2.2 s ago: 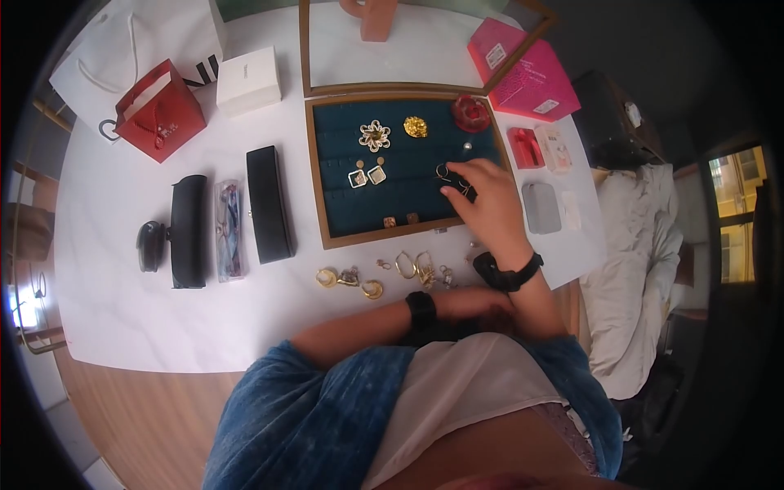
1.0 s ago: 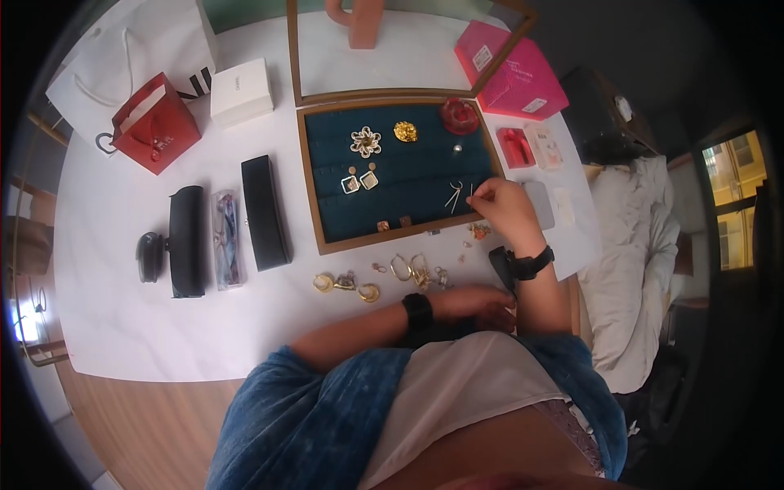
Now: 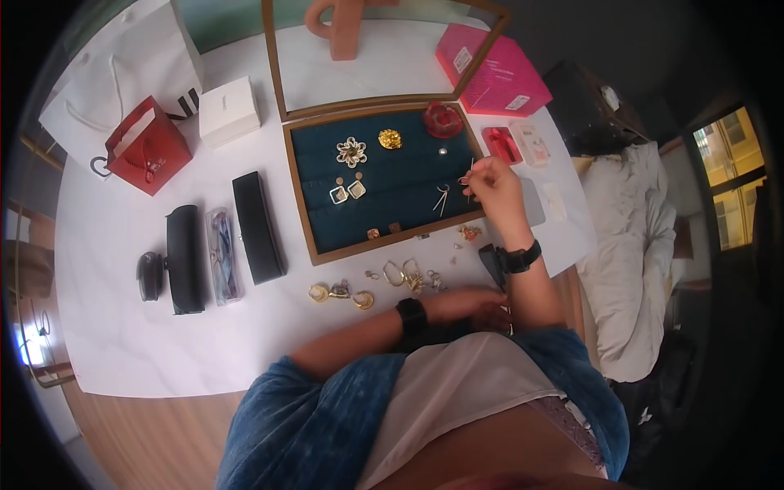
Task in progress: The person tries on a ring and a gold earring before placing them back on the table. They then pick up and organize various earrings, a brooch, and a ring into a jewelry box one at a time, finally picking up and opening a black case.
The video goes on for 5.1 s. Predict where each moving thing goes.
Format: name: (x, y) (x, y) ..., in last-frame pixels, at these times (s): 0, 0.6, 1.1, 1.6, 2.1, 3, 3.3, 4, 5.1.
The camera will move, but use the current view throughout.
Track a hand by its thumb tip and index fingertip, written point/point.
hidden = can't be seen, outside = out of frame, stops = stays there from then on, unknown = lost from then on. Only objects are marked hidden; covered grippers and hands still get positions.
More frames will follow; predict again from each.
long dangling earring: (469, 176) (458, 178) (455, 184) (459, 191) stops
orange and gold brooch: (468, 233) (468, 233) (468, 233) (468, 233) (468, 233) (466, 230) (469, 235) (403, 123) (418, 137)
left hand: (507, 296)/(513, 311) (505, 294)/(512, 308) (507, 296)/(516, 308) (507, 297)/(511, 308) (506, 298)/(513, 314) (506, 316)/(508, 328) (507, 315)/(506, 325) (503, 308)/(508, 313) (507, 313)/(510, 315)
right hand: (470, 175)/(471, 171) (461, 171)/(463, 165) (459, 181)/(456, 174) (458, 182)/(458, 179) (464, 194)/(462, 185) (476, 241)/(476, 228) (473, 241)/(478, 230) (406, 127)/(409, 120) (437, 178)/(429, 157)

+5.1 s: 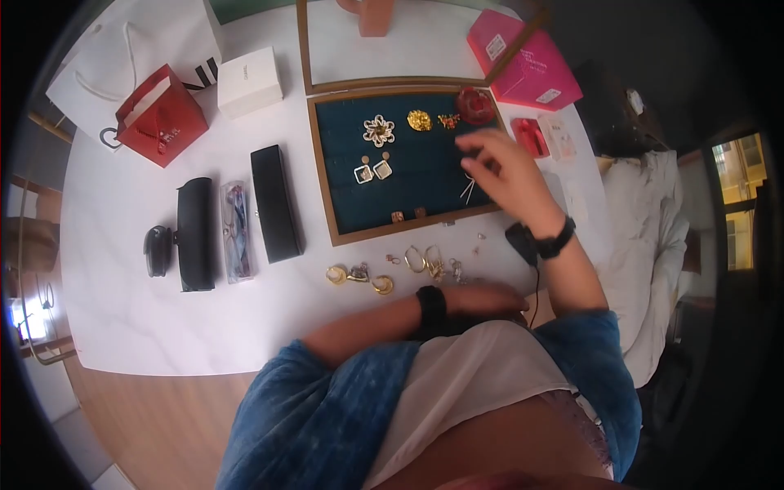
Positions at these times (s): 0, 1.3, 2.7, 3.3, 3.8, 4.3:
gold oval hoop earring: (432, 256) (435, 246) (435, 248) (415, 147) (412, 160) (415, 158)
chunky gold ring: (435, 268) (450, 253) (458, 255) (445, 154) (442, 160) (439, 165)
left hand: (525, 309)/(526, 311) (504, 301)/(518, 299) (520, 333)/(530, 312) (528, 318)/(527, 316) (527, 315)/(525, 313) (528, 311)/(526, 312)
right hand: (469, 165)/(462, 143) (452, 262)/(445, 244) (447, 268)/(446, 256) (424, 159)/(429, 154) (420, 165)/(425, 163) (442, 156)/(430, 152)

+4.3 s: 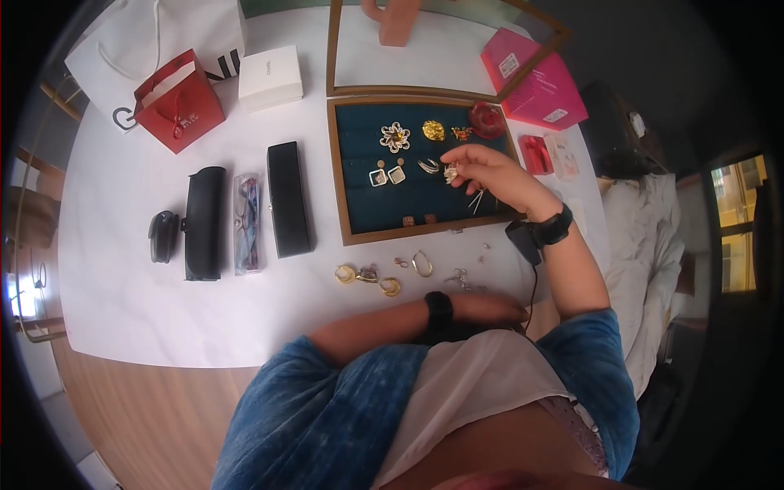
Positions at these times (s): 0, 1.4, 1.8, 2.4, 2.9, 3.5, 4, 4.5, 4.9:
chunky gold ring: (451, 174) (447, 213) stops
gold oval hoop earring: (421, 263) (420, 262) (453, 169) (450, 161) (446, 168) (451, 161) (448, 165) (455, 164) (455, 164)
left hand: (528, 319)/(525, 322) (527, 313)/(528, 315) (528, 317)/(524, 321) (526, 319)/(525, 318) (528, 316)/(525, 320) (527, 315)/(526, 320) (529, 314)/(526, 322) (517, 342)/(519, 340) (521, 341)/(521, 339)
right hand: (455, 166)/(444, 161) (434, 282)/(435, 271) (465, 186)/(470, 180) (461, 172)/(465, 165) (452, 178)/(461, 168) (455, 166)/(448, 153) (456, 175)/(448, 164) (475, 265)/(470, 251) (470, 278)/(471, 269)

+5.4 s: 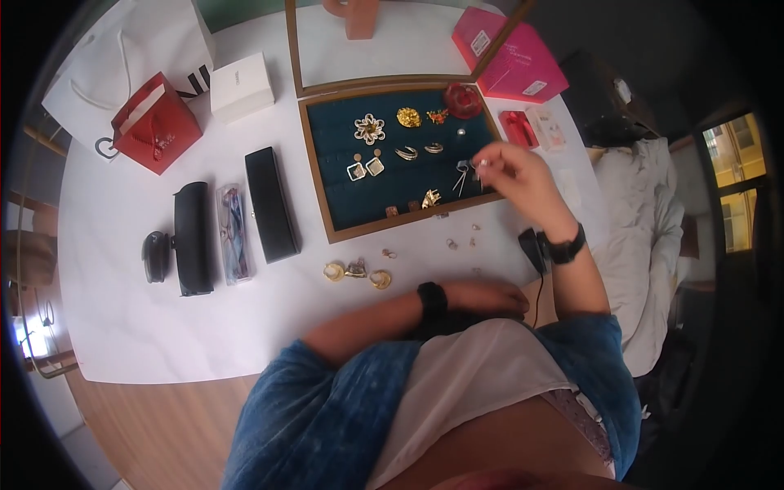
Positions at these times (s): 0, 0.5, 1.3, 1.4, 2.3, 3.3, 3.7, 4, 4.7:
silver star earrings: (480, 168) (480, 137) (483, 147) (483, 146) (478, 141) (475, 136) (476, 142) stops
pearl stud earring: (475, 227) (475, 227) (475, 227) (475, 227) (475, 227) (475, 227) (475, 227) (475, 227) (499, 199)
right hand: (482, 172)/(479, 165) (481, 135)/(479, 131) (493, 154)/(480, 134) (491, 151)/(482, 131) (487, 143)/(486, 141) (482, 143)/(478, 135) (487, 150)/(480, 138) (494, 160)/(489, 145) (505, 206)/(496, 193)

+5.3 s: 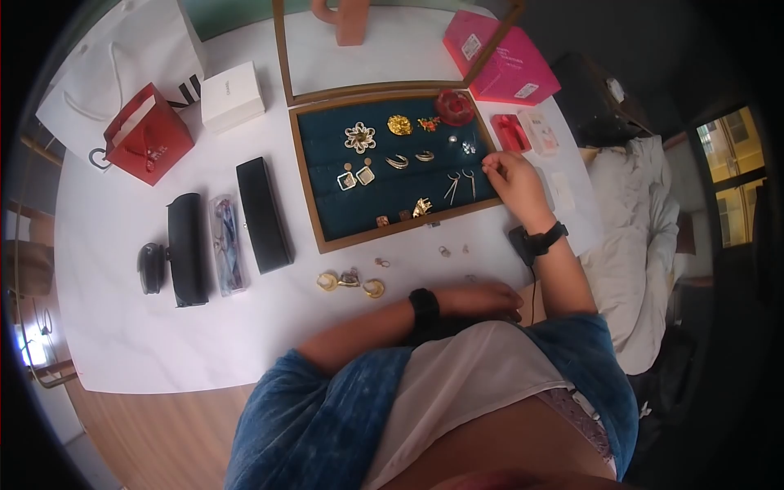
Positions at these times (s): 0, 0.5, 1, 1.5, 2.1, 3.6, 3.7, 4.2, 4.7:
pearl stud earring: (466, 250) (466, 250) (466, 250) (466, 250) (475, 235) (491, 169) (491, 169) (485, 170) (492, 170)
left hand: (522, 303)/(522, 308) (522, 303)/(521, 309) (522, 304)/(522, 308) (521, 303)/(523, 308) (522, 304)/(522, 309) (521, 305)/(521, 309) (521, 303)/(522, 308) (522, 305)/(522, 313) (506, 348)/(515, 344)
right hand: (489, 169)/(489, 163) (484, 161)/(486, 162) (490, 179)/(485, 169) (489, 185)/(489, 170) (482, 236)/(481, 226) (498, 176)/(491, 164) (497, 178)/(489, 166) (495, 186)/(492, 173) (479, 283)/(479, 272)

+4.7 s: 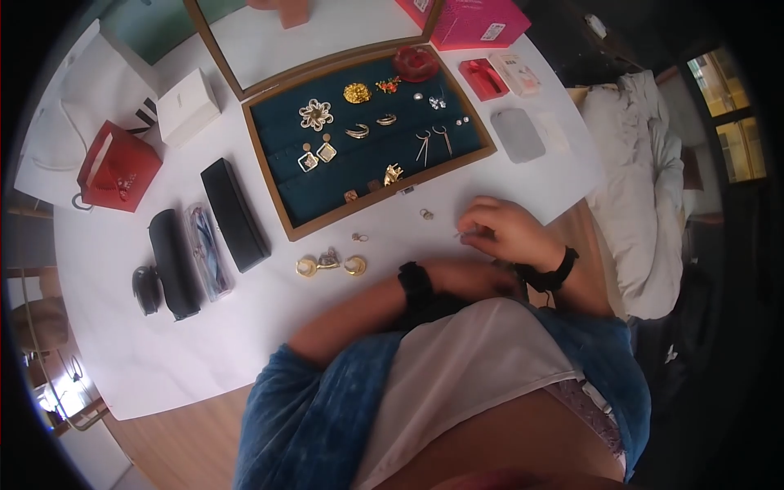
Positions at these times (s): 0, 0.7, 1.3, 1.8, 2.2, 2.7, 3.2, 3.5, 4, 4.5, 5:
tiny silver earring: (459, 235) (460, 232) (458, 234) (453, 241) (451, 242) (449, 244) (429, 182) (344, 176) (319, 181) (314, 194) (321, 169)
left hand: (509, 311)/(520, 306) (517, 290)/(523, 286) (516, 293)/(521, 290) (517, 291)/(528, 270) (519, 294)/(529, 271) (518, 289)/(528, 278) (518, 280)/(523, 274) (517, 282)/(520, 278) (518, 277)/(524, 279) (517, 277)/(525, 274) (518, 274)/(527, 267)
right hand: (469, 243)/(467, 232) (473, 232)/(469, 224) (467, 241)/(469, 231) (461, 241)/(464, 232) (458, 244)/(460, 236) (460, 243)/(457, 236) (438, 186)/(438, 181) (350, 172)/(347, 167) (328, 167)/(331, 158) (320, 199)/(320, 186) (327, 173)/(327, 166)

